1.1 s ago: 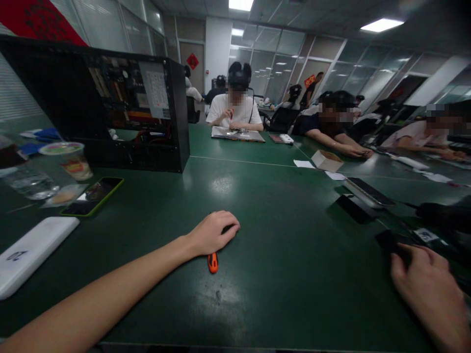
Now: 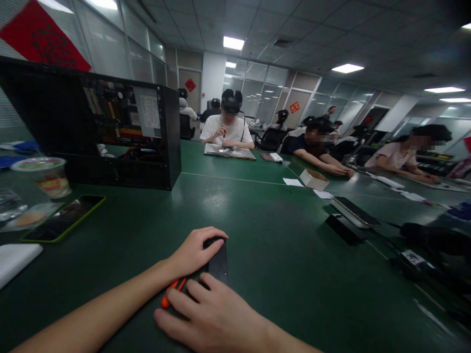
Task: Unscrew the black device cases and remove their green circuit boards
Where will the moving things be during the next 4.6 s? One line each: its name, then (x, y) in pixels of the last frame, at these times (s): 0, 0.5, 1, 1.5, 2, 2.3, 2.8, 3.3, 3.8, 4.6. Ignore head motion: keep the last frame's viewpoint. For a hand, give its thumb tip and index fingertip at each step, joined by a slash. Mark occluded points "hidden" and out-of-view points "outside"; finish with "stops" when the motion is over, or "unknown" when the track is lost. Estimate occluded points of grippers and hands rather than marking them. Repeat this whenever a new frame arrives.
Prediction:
orange and black screwdriver: (175, 290) (197, 282) (251, 232) (249, 244) (250, 246) (245, 250) (256, 261) (248, 253) (249, 243) (250, 237)
black device case base: (219, 265) (217, 254) (219, 274) (220, 272) (222, 271) (221, 272) (222, 272) (224, 272) (227, 268) (231, 262)
black device case lid: (218, 261) (217, 251) (220, 269) (220, 267) (222, 266) (222, 267) (222, 267) (224, 267) (227, 264) (231, 259)
left hand: (223, 241)/(230, 239) (223, 262)/(231, 242) (228, 265)/(234, 241) (229, 263)/(235, 243) (229, 264)/(234, 244) (229, 261)/(234, 236) (229, 260)/(234, 239) (230, 260)/(234, 241) (232, 258)/(228, 238) (232, 285)/(232, 235)
right hand: (171, 329)/(166, 314) (180, 326)/(173, 318) (262, 222)/(258, 204) (261, 242)/(256, 218) (260, 244)/(256, 221) (249, 249)/(247, 224) (259, 249)/(267, 261) (247, 234)/(233, 244) (250, 246)/(235, 252) (241, 240)/(239, 241)

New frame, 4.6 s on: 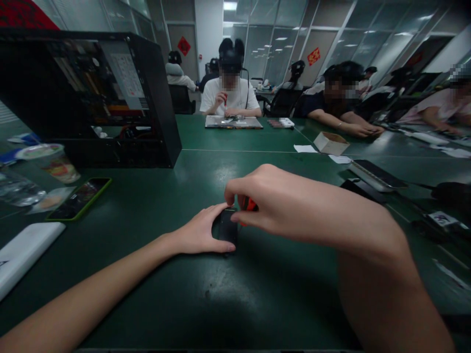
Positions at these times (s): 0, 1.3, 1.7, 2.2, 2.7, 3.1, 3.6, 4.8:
orange and black screwdriver: (248, 206) (238, 192) (231, 194) (220, 200) (233, 194) (229, 200) (236, 225) (253, 224)
black device case base: (229, 230) (228, 232) (229, 231) (226, 232) (226, 229) (226, 232) (224, 247) (218, 230)
black device case lid: (229, 227) (228, 229) (229, 227) (226, 229) (226, 226) (226, 229) (224, 244) (218, 226)
left hand: (234, 250)/(234, 206) (235, 249)/(235, 205) (236, 248)/(235, 208) (237, 249)/(239, 212) (237, 249)/(238, 210) (235, 256)/(237, 204) (219, 282)/(237, 235) (231, 250)/(227, 221)
right hand: (236, 210)/(234, 211) (228, 174)/(240, 177) (219, 193)/(213, 184) (206, 204)/(202, 201) (218, 199)/(209, 196) (220, 207)/(210, 206) (242, 230)/(242, 237) (256, 225)/(259, 236)

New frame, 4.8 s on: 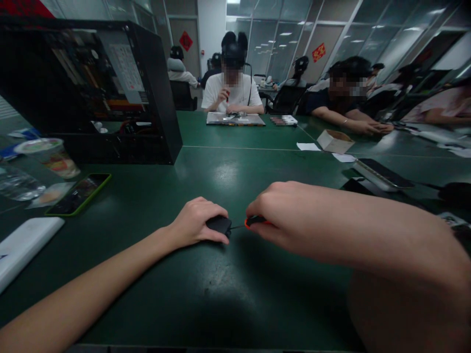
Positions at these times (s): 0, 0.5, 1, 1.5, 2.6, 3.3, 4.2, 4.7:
orange and black screwdriver: (254, 222) (253, 219) (264, 223) (269, 212) (256, 218) (253, 218) (257, 214) (257, 208)
black device case base: (219, 227) (220, 226) (220, 220) (220, 216) (227, 218) (225, 217) stops
black device case lid: (219, 224) (219, 222) (219, 217) (219, 209) (226, 210) (224, 210) (222, 205) (205, 193)
left hand: (232, 248)/(228, 219) (233, 246)/(228, 218) (230, 236)/(228, 213) (224, 216)/(224, 202) (228, 217)/(227, 202) (229, 216)/(226, 203) (225, 209)/(224, 198) (204, 180)/(198, 202)
right hand: (258, 223)/(261, 234) (253, 223)/(257, 229) (261, 228)/(265, 234) (261, 216)/(274, 219) (247, 223)/(261, 226) (244, 219)/(254, 227) (248, 214)/(256, 220) (250, 211)/(252, 211)

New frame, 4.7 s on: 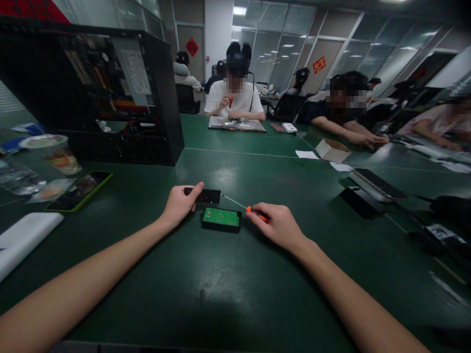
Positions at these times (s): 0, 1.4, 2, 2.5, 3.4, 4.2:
orange and black screwdriver: (255, 213) (233, 204) stops
black device case base: (222, 224) (223, 230) (223, 228) (226, 229) (248, 227) (232, 229)
black device case lid: (205, 196) (209, 206) (209, 207) (209, 207) (209, 207) hidden
green circuit board: (222, 217) (219, 225) (223, 222) (220, 218) (237, 219) (228, 223)
left hand: (204, 184)/(197, 205) (206, 199)/(205, 196) (217, 210)/(221, 206) (225, 231)/(230, 213) (225, 220)/(230, 206) (225, 214)/(230, 211)
right hand: (248, 215)/(249, 216) (233, 236)/(227, 216) (234, 237)/(239, 228) (237, 234)/(230, 222) (243, 233)/(239, 216) (238, 234)/(230, 214)

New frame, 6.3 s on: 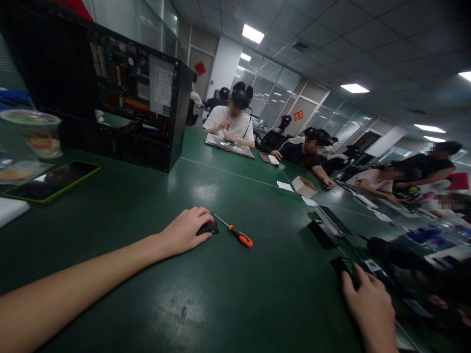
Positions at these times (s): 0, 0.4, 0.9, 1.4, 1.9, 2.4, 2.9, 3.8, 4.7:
black device case base: (347, 272) (340, 275) (357, 283) (357, 283) (357, 283) (357, 283) (357, 283) (352, 276) (344, 265)
black device case lid: (208, 227) (209, 229) (211, 237) (225, 235) (314, 256) (355, 274) (353, 270) (353, 270) (346, 261)
green circuit board: (350, 268) (354, 272) (362, 280) (362, 280) (362, 280) hidden hidden hidden hidden
left hand: (211, 234)/(213, 228) (209, 238)/(211, 230) (217, 242)/(216, 240) (219, 231)/(222, 231) (220, 237)/(226, 234) (220, 245)/(226, 244) (221, 249)/(225, 252) (220, 253)/(223, 258) (219, 255)/(222, 260)
right hand: (345, 271)/(354, 267) (329, 271)/(330, 262) (219, 241)/(217, 240) (231, 236)/(222, 236) (300, 252)/(297, 241) (354, 268)/(357, 263) (352, 266)/(354, 260) (346, 271)/(352, 264) (339, 263)/(342, 252)

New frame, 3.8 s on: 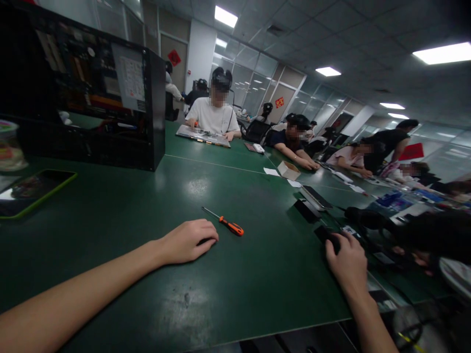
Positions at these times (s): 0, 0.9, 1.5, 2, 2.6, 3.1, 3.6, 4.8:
orange and black screwdriver: (227, 224) (227, 224) (227, 224) (227, 224) (227, 224) (227, 224) (227, 224) (216, 203)
black device case base: (328, 240) (322, 233) (323, 236) (332, 238) stops
black device case lid: (330, 236) (324, 229) (324, 232) (334, 235) stops
closed black device case: (306, 211) (306, 211) (306, 211) (300, 206) (254, 201) (211, 238) (215, 228) (215, 233)
left hand: (214, 241)/(218, 246) (213, 244)/(218, 248) (213, 245)/(217, 249) (212, 247)/(216, 250) (214, 243)/(225, 231) (215, 238)/(222, 221) (213, 225)/(214, 214) (218, 240)/(220, 228)
right hand: (327, 239)/(332, 233) (321, 234)/(323, 224) (315, 229)/(323, 224) (297, 208)/(306, 207) (254, 206)/(254, 195) (212, 249)/(207, 231) (230, 228)/(223, 219) (213, 199)/(209, 198)

